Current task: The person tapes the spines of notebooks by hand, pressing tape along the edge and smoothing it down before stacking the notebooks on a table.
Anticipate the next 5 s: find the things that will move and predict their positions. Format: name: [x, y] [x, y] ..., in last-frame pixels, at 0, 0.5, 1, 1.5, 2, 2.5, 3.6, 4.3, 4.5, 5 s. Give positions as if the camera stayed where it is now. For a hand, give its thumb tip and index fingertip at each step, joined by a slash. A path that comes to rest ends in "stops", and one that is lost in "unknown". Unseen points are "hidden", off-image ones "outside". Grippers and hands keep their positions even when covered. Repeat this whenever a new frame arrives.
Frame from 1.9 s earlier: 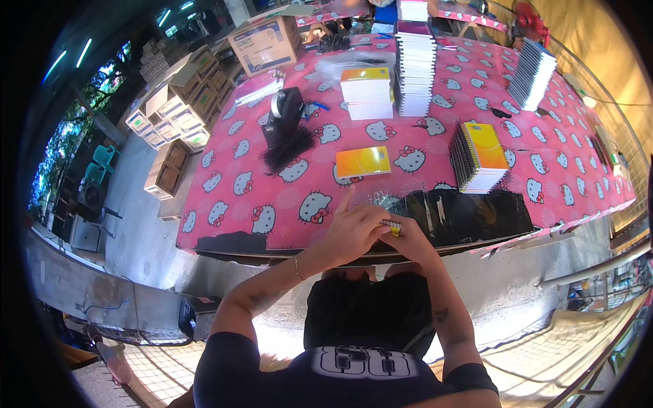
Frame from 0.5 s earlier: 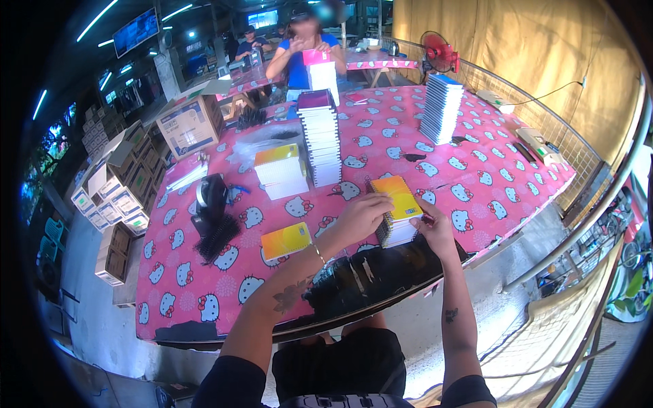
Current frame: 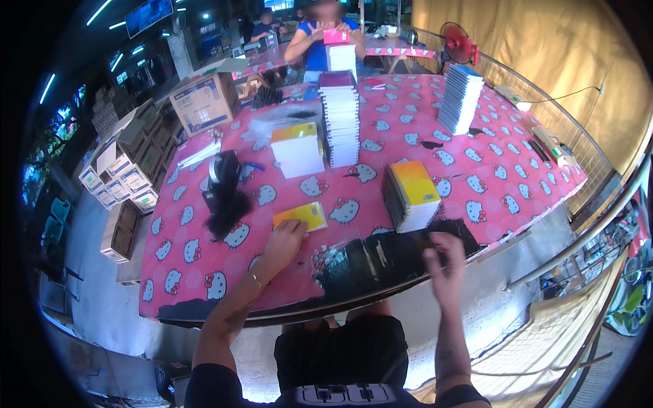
yellow-orange notebook: [299, 217] [330, 275] [339, 275] [332, 273] [332, 270] [329, 274] [327, 274] [326, 280] stops
black spiral binding coil: hidden hidden hidden hidden hidden hidden [271, 272] [276, 272] [277, 271] [303, 272]
left hand: [302, 239]/[305, 226] [319, 280]/[318, 258] [251, 213]/[241, 197] [250, 217]/[241, 198] [258, 230]/[253, 215] [255, 229]/[251, 223] [287, 276]/[286, 268] [299, 276]/[299, 267] [302, 276]/[300, 268] [306, 283]/[303, 265]
right hand: [427, 253]/[433, 237] [342, 278]/[346, 262] [352, 276]/[352, 267] [347, 275]/[345, 264] [348, 275]/[342, 263] [342, 279]/[337, 269] [340, 277]/[336, 268] [339, 282]/[335, 274] stops

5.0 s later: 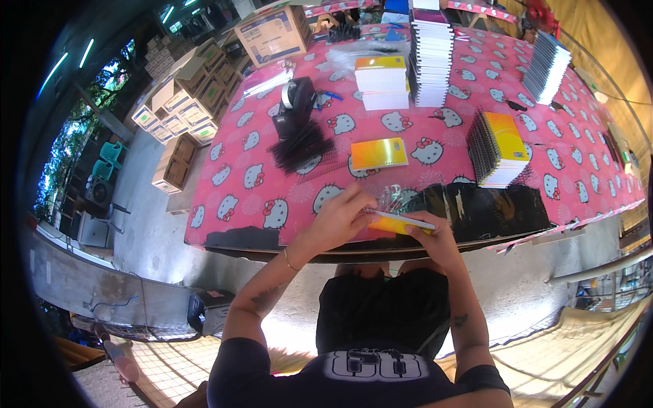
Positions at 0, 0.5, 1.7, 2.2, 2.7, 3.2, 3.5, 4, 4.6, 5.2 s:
yellow-orange notebook: [399, 223] [401, 223] [393, 222] [385, 221] [392, 227] [399, 217] [498, 153] [507, 135] stops
yellow-orange notebook: [379, 153] [379, 153] [379, 153] [379, 153] [379, 153] [379, 153] [379, 153] [379, 153] [382, 153] [414, 213]
black spiral binding coil: [372, 210] [385, 210] hidden [388, 214] [393, 218] [403, 207] [517, 142] [492, 135] stops
left hand: [374, 222]/[374, 202] [395, 251]/[379, 213] [415, 242]/[403, 199] [415, 256]/[407, 212] [404, 226]/[408, 216] [396, 213]/[398, 198] [489, 130]/[499, 115] [472, 115]/[473, 104] [376, 168]/[381, 154] [344, 172]/[341, 158]
right hand: [408, 229]/[403, 218] [405, 230]/[401, 217] [400, 231]/[396, 217] [397, 229]/[395, 216] [424, 229]/[420, 220] [422, 214]/[431, 196] [505, 163]/[511, 135] [510, 153]/[525, 136] [469, 174]/[485, 146] [423, 217]/[423, 206]

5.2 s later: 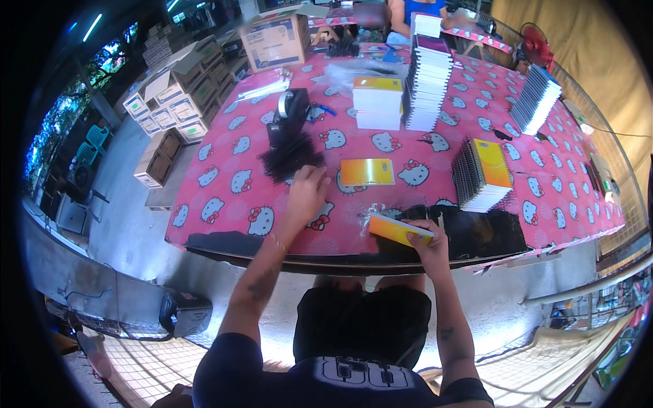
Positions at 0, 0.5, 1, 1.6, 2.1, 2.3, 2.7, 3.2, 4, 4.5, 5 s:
black spiral binding coil: hidden [343, 215] [359, 217] [383, 221] [390, 222] [383, 211] [392, 221] hidden hidden [399, 228] [389, 223]
left hand: [335, 186]/[334, 173] [358, 223]/[359, 214] [367, 226]/[371, 216] [389, 247]/[377, 208] [403, 247]/[393, 206] [406, 257]/[402, 214] [404, 240]/[403, 215] [403, 250]/[402, 220] [412, 265]/[414, 226] [409, 237]/[411, 228] [407, 240]/[409, 231]
right hand: [408, 235]/[408, 224] [405, 236]/[402, 226] [405, 242]/[403, 233] [403, 245]/[403, 232] [406, 241]/[405, 229] [409, 239]/[410, 223] [403, 241]/[404, 228] [401, 242]/[399, 231] [400, 243]/[396, 237] [413, 245]/[414, 235] [422, 239]/[419, 236]

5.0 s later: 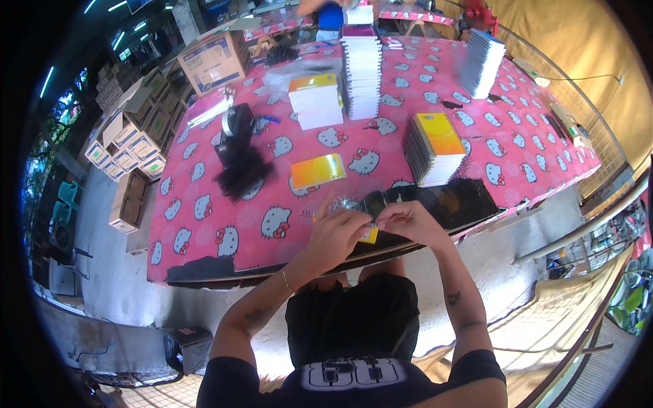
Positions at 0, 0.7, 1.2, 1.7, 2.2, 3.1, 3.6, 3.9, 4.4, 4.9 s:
yellow-orange notebook: [356, 232] [407, 138] [440, 133] stops
yellow-orange notebook: [317, 170] [317, 170] [317, 170] [317, 172] [342, 225] [354, 226] stops
black spiral binding coil: [342, 217] [407, 141] [424, 134] stops
left hand: [366, 229]/[365, 220] [398, 149]/[406, 137] [424, 147]/[432, 140] [325, 188]/[327, 177] [352, 247]/[349, 215] [284, 187]/[274, 176] [274, 179]/[268, 172] [271, 175]/[263, 172] [268, 169]/[262, 137] unknown
right hand: [382, 225]/[378, 223] [449, 162]/[464, 143] [453, 158]/[461, 136] [419, 207]/[420, 188] [380, 250]/[374, 227] [374, 223]/[377, 215] [373, 225]/[370, 214] [371, 227]/[369, 216] [370, 226]/[367, 215] [366, 228]/[364, 216]

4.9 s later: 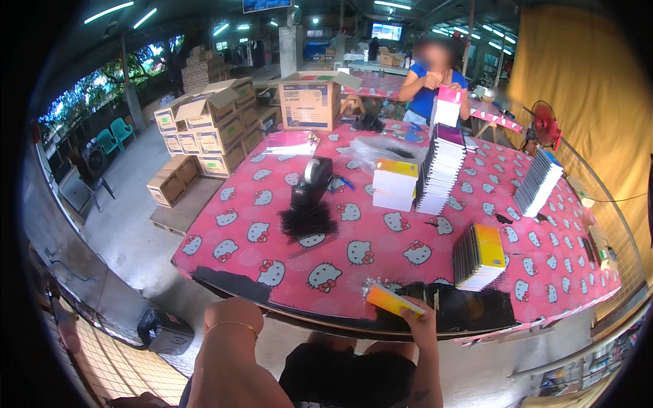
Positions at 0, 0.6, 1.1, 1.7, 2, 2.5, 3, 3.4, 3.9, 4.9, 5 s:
black spiral binding coil: hidden hidden hidden [310, 238] [353, 285] [364, 292] [345, 277] [352, 289] [350, 285] [374, 274] [373, 266]

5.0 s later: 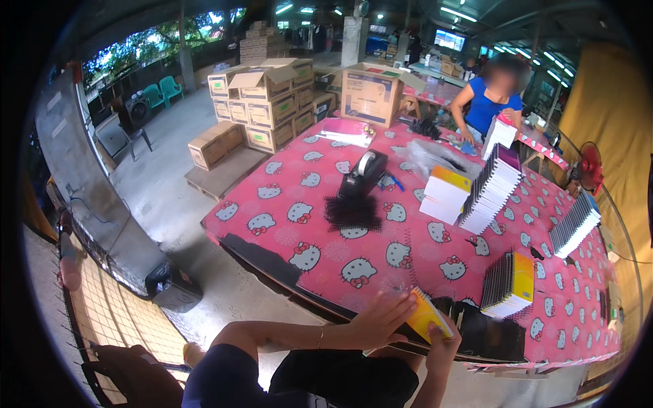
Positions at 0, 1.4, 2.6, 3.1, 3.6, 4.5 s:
yellow-orange notebook: [426, 317] [417, 313] [420, 314] [420, 317] [530, 281] [527, 277]
black spiral binding coil: [412, 270] [411, 295] [413, 300] [420, 306] [546, 276] [516, 273]
left hand: [412, 328]/[419, 295] [420, 339]/[432, 304] [428, 323]/[436, 315] [425, 325]/[433, 315] [536, 257]/[544, 244] [430, 175]/[419, 171]
right hand: [429, 323]/[432, 312] [420, 324]/[421, 311] [442, 325]/[438, 320] [437, 324]/[444, 324] [532, 291]/[535, 276] [455, 231]/[470, 221]

